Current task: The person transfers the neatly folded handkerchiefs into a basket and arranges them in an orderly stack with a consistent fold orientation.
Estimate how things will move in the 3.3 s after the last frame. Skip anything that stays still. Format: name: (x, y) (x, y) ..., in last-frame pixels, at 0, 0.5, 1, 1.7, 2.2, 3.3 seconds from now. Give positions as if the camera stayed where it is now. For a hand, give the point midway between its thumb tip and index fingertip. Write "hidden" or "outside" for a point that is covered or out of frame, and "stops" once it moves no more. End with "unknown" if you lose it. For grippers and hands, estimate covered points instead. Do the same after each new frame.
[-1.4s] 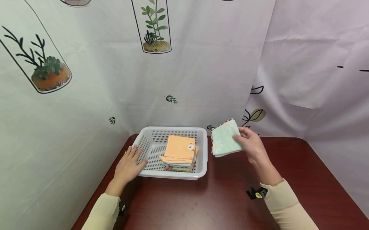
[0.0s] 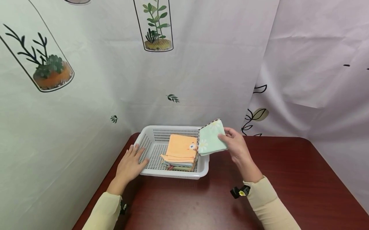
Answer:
folded mint green floral handkerchief: (212, 137) (203, 137) (194, 136) (184, 138) (178, 139) (179, 148)
right hand: (218, 133) (209, 132) (200, 131) (188, 133) (181, 134) (192, 137)

